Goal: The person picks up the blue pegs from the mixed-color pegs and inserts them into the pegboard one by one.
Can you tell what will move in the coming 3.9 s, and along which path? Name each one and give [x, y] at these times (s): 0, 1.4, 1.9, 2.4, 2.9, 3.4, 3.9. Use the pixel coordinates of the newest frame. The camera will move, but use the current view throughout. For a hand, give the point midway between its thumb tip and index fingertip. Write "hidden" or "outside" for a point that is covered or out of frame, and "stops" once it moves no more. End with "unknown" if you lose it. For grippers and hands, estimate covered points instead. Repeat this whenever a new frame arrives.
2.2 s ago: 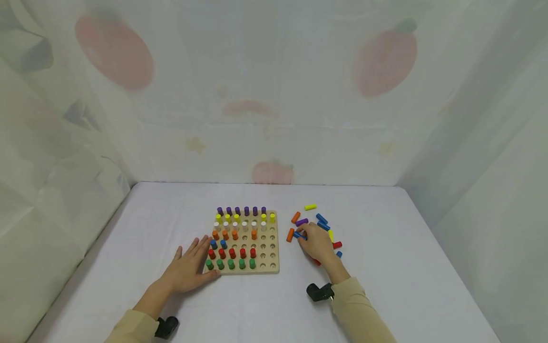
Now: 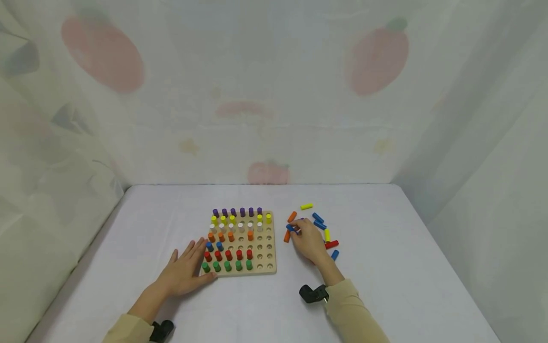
blue peg: [291, 228] [273, 229] [266, 230] [259, 230] [249, 232] [241, 233] [236, 236]
right hand: [284, 230] [265, 231] [257, 230] [250, 231] [239, 234] [232, 235] [227, 237]

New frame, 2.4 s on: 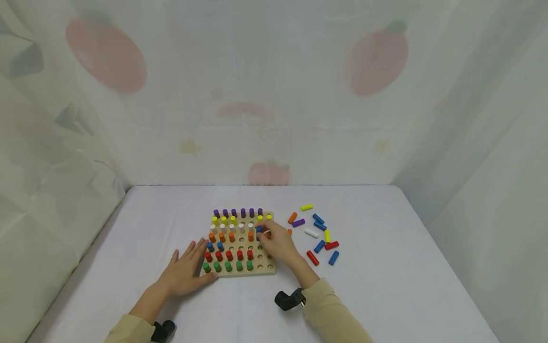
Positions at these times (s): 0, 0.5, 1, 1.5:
blue peg: [259, 231] [249, 232] [242, 234] [237, 236]
right hand: [250, 232] [240, 234] [233, 236] [228, 237]

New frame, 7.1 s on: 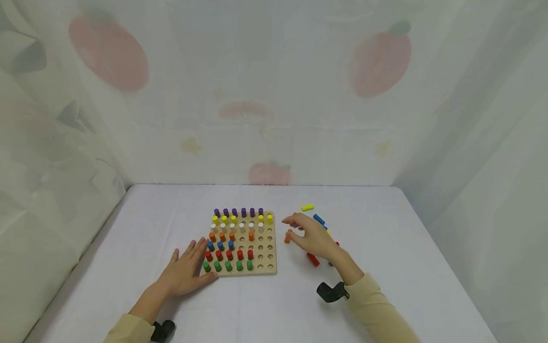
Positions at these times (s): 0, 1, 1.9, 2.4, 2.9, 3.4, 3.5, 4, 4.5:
blue peg: hidden [334, 259] [335, 259] [337, 260] [337, 258] [337, 257] [337, 256] [335, 250] [326, 243]

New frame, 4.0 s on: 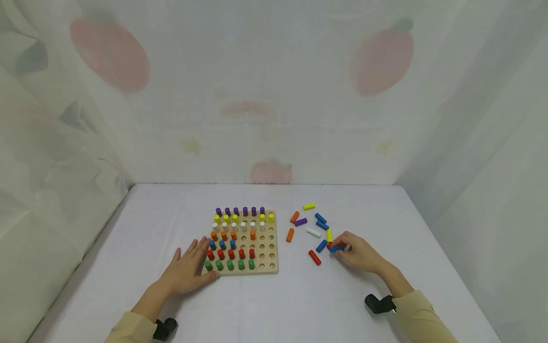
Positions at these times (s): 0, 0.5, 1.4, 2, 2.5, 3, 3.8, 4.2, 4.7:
blue peg: [337, 249] [328, 242] [312, 234] [303, 232] [294, 230] [282, 232] [267, 234] [259, 235] hidden
right hand: [328, 251] [321, 245] [306, 238] [296, 235] [286, 233] [275, 234] [258, 235] [251, 236] unknown

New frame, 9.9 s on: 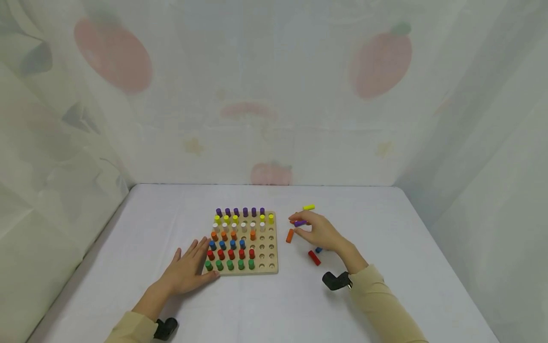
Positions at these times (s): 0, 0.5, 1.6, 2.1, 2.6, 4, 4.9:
blue peg: [319, 250] [319, 250] [322, 246] [322, 247] [322, 246] [310, 233] [294, 231]
right hand: [286, 227] [302, 229] [314, 246] [314, 249] [314, 250] [304, 236] [287, 235]

